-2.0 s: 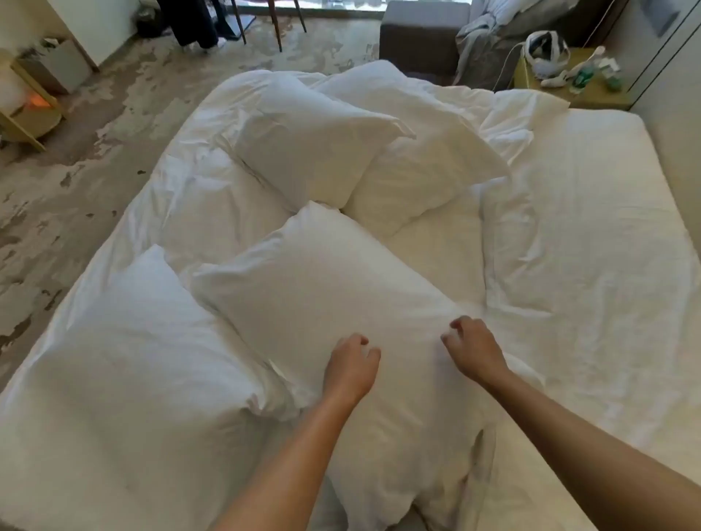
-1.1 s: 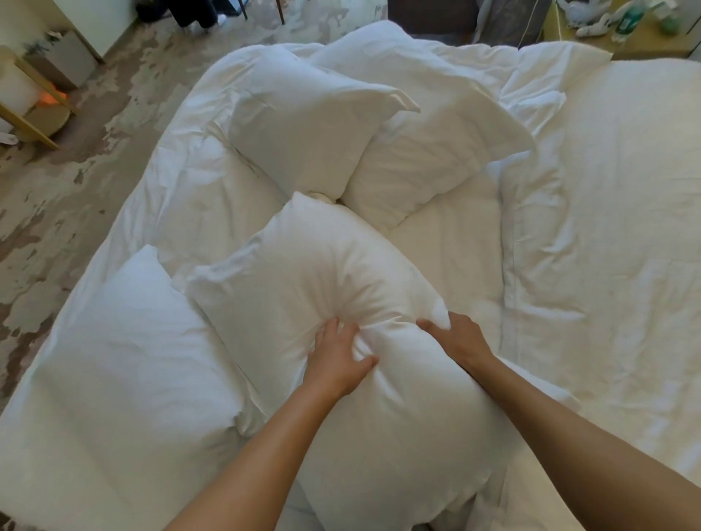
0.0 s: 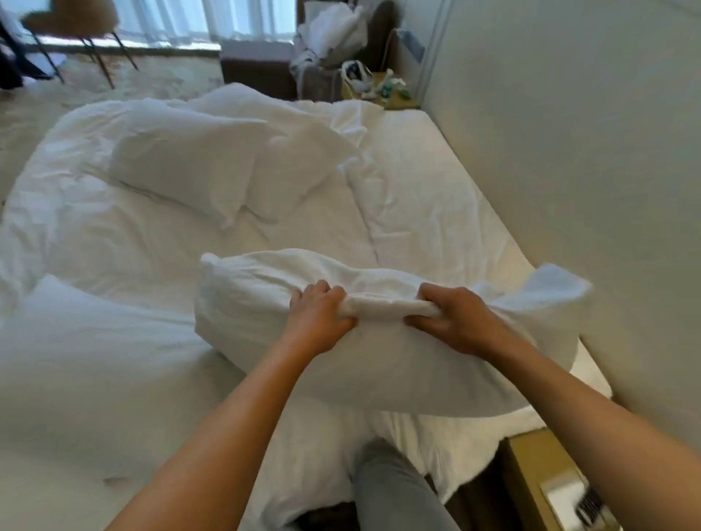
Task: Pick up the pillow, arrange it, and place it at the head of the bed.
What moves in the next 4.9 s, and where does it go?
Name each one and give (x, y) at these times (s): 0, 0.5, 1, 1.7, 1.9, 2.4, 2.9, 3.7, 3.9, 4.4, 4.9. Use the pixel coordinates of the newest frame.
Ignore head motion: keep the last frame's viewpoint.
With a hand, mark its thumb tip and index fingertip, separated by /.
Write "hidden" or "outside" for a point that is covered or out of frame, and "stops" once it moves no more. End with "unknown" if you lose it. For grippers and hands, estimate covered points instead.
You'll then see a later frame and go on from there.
large white pillow: (389, 339) (450, 328) (464, 301) (409, 307) (402, 305) (394, 305) (394, 301) (451, 308) (504, 296) (616, 275) (576, 275)
left hand: (357, 317)/(345, 301) (394, 285)/(392, 286) (410, 236)/(404, 244) (346, 249)/(343, 261) (344, 228)/(345, 237) (321, 251)/(326, 252) (343, 236)/(338, 243) (368, 200)/(363, 218) (412, 182)/(407, 202) (526, 200)/(519, 215) (509, 214)/(507, 224)
right hand: (409, 318)/(427, 314) (460, 294)/(482, 296) (479, 253)/(488, 256) (468, 265)/(477, 273) (454, 276)/(460, 272) (468, 289)/(472, 286) (479, 288)/(484, 300) (549, 267)/(540, 281) (599, 239)/(586, 252) (671, 248)/(661, 256) (636, 263)/(628, 270)

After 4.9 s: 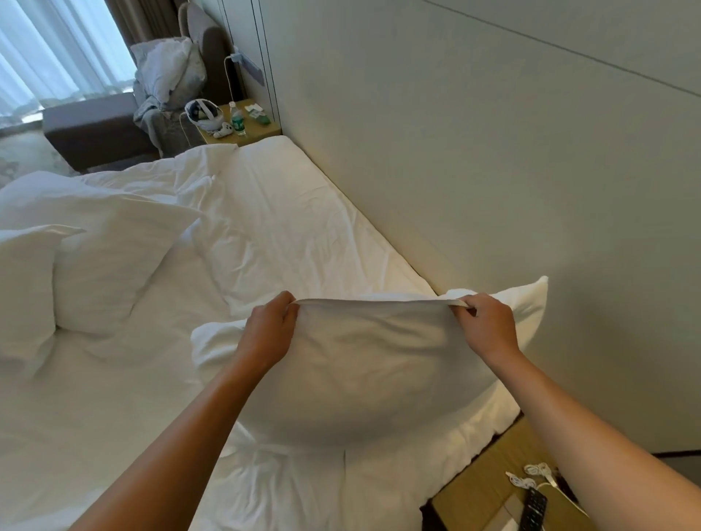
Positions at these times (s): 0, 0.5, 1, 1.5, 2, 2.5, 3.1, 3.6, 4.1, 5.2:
large white pillow: (372, 369) (369, 367) (385, 334) (445, 335) (420, 326) (412, 318) (443, 282) (435, 289) (412, 282) (432, 292)
left hand: (291, 304)/(294, 316) (286, 294)/(286, 310) (303, 217)/(308, 232) (370, 215)/(372, 228) (368, 180)/(370, 189) (372, 177)/(373, 188) (444, 245)/(432, 229) (441, 270)/(430, 251) (411, 270)/(383, 241) (454, 290)/(434, 263)
right hand: (456, 304)/(454, 312) (460, 298)/(455, 306) (498, 261)/(493, 278) (550, 296)/(540, 315) (523, 268)/(514, 289) (495, 262)/(484, 274) (497, 260)/(512, 241) (487, 275)/(495, 276) (435, 236)/(435, 248) (504, 271)/(511, 278)

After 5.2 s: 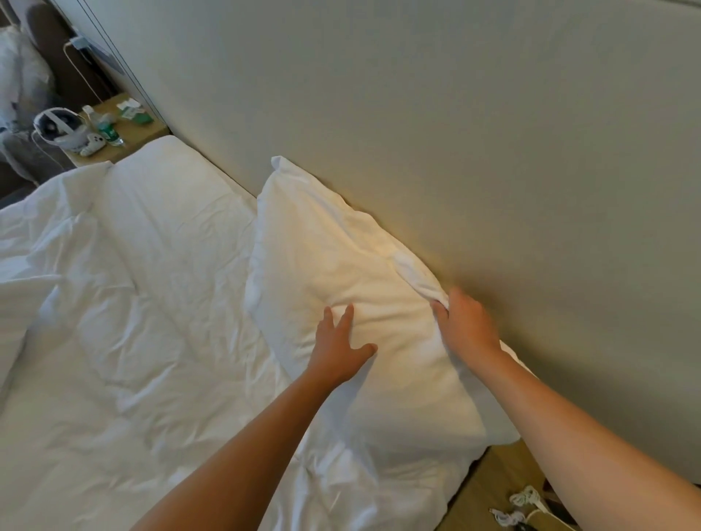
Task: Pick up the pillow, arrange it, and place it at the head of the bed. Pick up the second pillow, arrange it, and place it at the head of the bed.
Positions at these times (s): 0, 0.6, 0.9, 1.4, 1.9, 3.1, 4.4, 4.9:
large white pillow: (367, 317) (370, 321) (374, 314) (385, 252) stops
left hand: (375, 343)/(347, 303) (394, 347)/(356, 307) (384, 344)/(355, 307) (331, 378)/(315, 360) outside outside outside outside
right hand: (435, 301)/(447, 306) (442, 276)/(445, 260) (420, 346)/(424, 315) (383, 375)/(382, 340) outside outside outside outside

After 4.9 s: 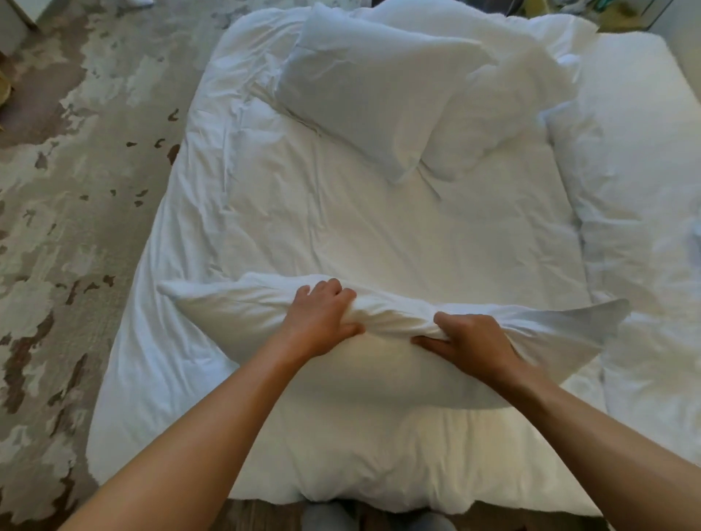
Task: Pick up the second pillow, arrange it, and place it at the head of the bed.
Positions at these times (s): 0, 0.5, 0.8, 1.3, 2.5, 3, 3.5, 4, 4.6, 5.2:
smaller white pillow: (389, 345) (394, 337) (389, 335) (383, 332) (415, 355) outside outside outside outside outside
left hand: (366, 326)/(352, 295) (333, 294)/(340, 293) (331, 274)/(335, 280) (335, 267)/(334, 268) (340, 261)/(339, 276) outside outside outside outside outside
right hand: (419, 339)/(454, 337) (422, 320)/(450, 305) (449, 301)/(463, 304) (489, 277)/(483, 281) (569, 339)/(561, 351) outside outside outside outside outside

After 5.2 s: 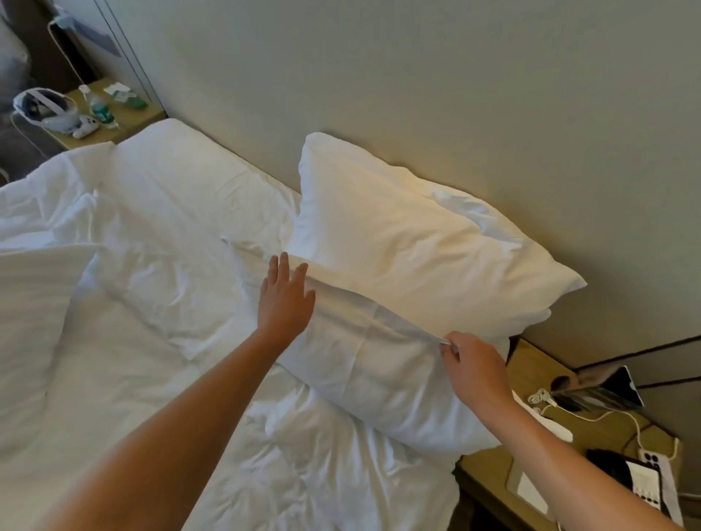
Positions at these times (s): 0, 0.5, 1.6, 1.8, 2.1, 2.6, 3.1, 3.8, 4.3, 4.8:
smaller white pillow: (367, 356) (369, 356) (339, 350) (342, 334) (332, 340) (324, 336) (332, 343) (341, 337) (346, 336) (347, 317)
left hand: (309, 289)/(301, 265) (334, 356)/(314, 325) (302, 342)/(275, 320) (325, 336)/(299, 315) (342, 346)/(316, 329) (353, 338)/(306, 315) (356, 334)/(305, 311) (371, 318)/(333, 288) (373, 327)/(341, 314) (307, 517)/(299, 503)
right hand: (446, 342)/(451, 363) (382, 351)/(391, 311) (328, 285)/(328, 291) (356, 280)/(358, 273) (354, 315)/(372, 289) (364, 299)/(371, 305) (367, 302)/(382, 310) (388, 290)/(398, 288) (395, 307)/(399, 295) (381, 468)/(367, 440)

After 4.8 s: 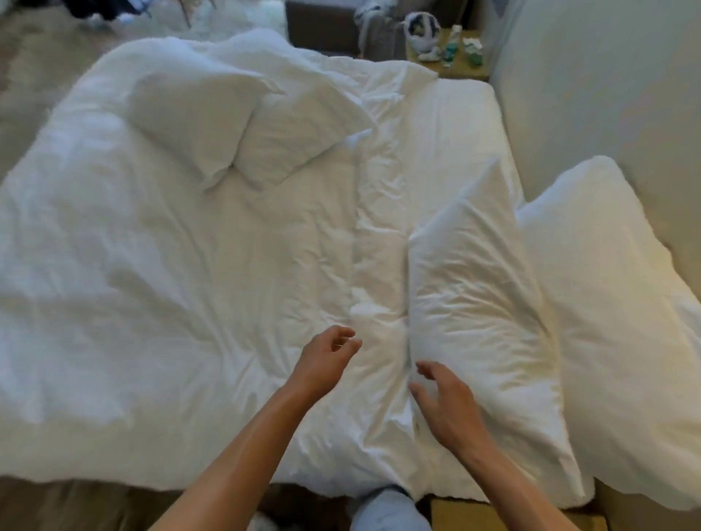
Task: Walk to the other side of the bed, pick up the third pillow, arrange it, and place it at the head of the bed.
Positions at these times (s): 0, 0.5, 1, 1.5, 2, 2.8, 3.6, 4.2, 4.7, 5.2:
left hand: (358, 339)/(357, 333) outside outside outside outside outside outside outside outside outside
right hand: (411, 385)/(418, 365) outside outside outside outside outside outside outside outside outside

